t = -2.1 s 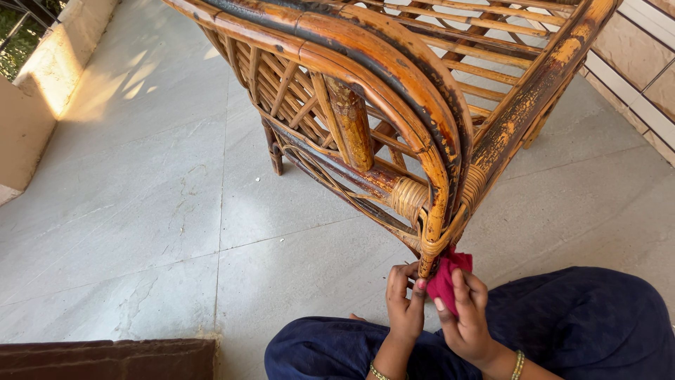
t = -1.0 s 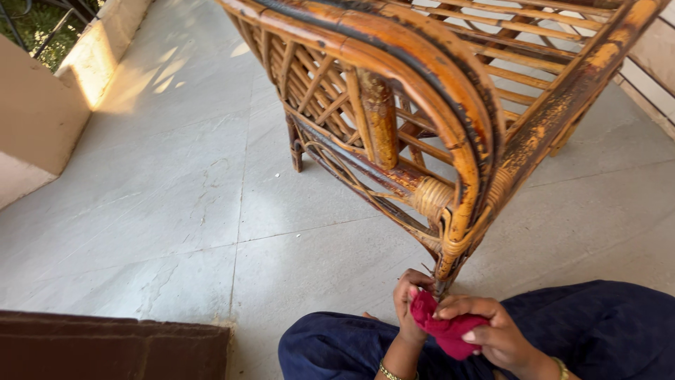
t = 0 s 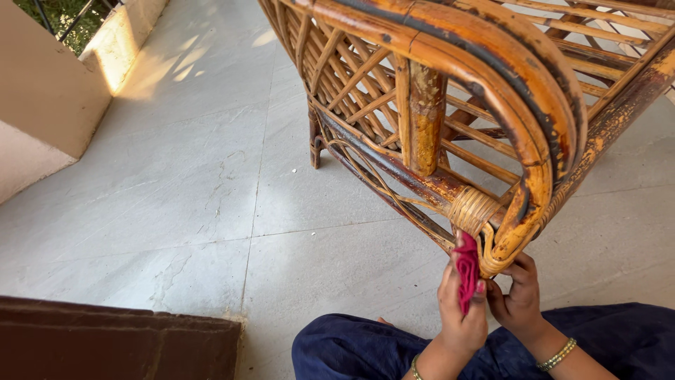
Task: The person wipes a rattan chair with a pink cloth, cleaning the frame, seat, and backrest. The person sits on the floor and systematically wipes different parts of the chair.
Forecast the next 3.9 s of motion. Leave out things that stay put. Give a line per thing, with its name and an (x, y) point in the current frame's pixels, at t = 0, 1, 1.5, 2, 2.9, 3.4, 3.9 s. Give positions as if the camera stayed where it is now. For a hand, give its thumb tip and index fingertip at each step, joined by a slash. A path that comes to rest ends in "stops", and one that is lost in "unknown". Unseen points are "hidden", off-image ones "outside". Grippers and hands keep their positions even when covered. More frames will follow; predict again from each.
pink cloth: (466, 272) (465, 279) (455, 271) (459, 270) (469, 238) (460, 283) (602, 290)
left hand: (482, 283)/(471, 251) (477, 306)/(480, 286) (461, 301)/(454, 273) (477, 285)/(474, 264) (483, 270)/(474, 252) (465, 314)/(464, 289) (516, 322)/(519, 299)
right hand: (486, 279)/(502, 263) (482, 283)/(495, 268) (478, 277)/(491, 265) (483, 277)/(491, 270) (484, 279)/(490, 268) (499, 286)/(501, 273) (597, 291)/(620, 271)

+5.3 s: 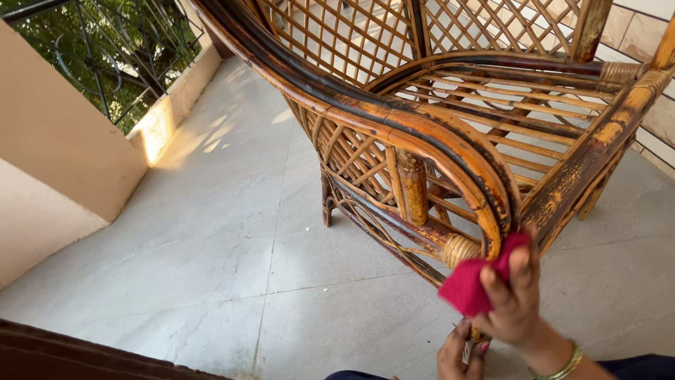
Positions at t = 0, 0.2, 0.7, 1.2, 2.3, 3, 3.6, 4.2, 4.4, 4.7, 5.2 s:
pink cloth: (480, 278) (463, 209) (366, 129) (503, 238) (524, 259) outside outside outside outside (583, 144) (474, 249)
rattan armchair: (438, 132) (438, 132) (438, 132) (438, 132) (446, 142) (452, 126) (416, 130) (399, 123) stops
left hand: (483, 344)/(472, 318) (488, 350)/(474, 318) (472, 342)/(462, 312) (347, 185)/(316, 174) (320, 146)/(329, 138) (430, 173)/(405, 155) (461, 204)/(431, 175) (461, 225)/(438, 186) (460, 226)/(436, 184) (459, 218)/(436, 177) (462, 213)/(443, 175)
right hand: (448, 287)/(490, 271) (440, 227)/(463, 173) (377, 155)/(362, 110) (470, 248)/(508, 218) (497, 267)/(531, 239) (666, 178)/outside (650, 154)/outside outside outside (564, 145)/(619, 106) (470, 253)/(472, 229)

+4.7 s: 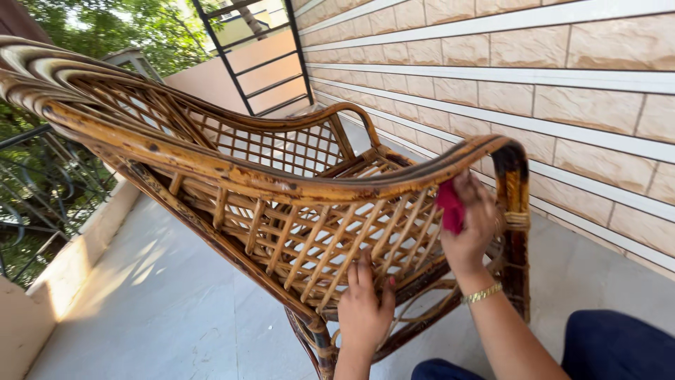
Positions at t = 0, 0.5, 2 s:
pink cloth: (450, 205) (413, 299) (480, 228)
right hand: (441, 206)/(459, 178) (412, 303)/(406, 283) (463, 235)/(470, 218)

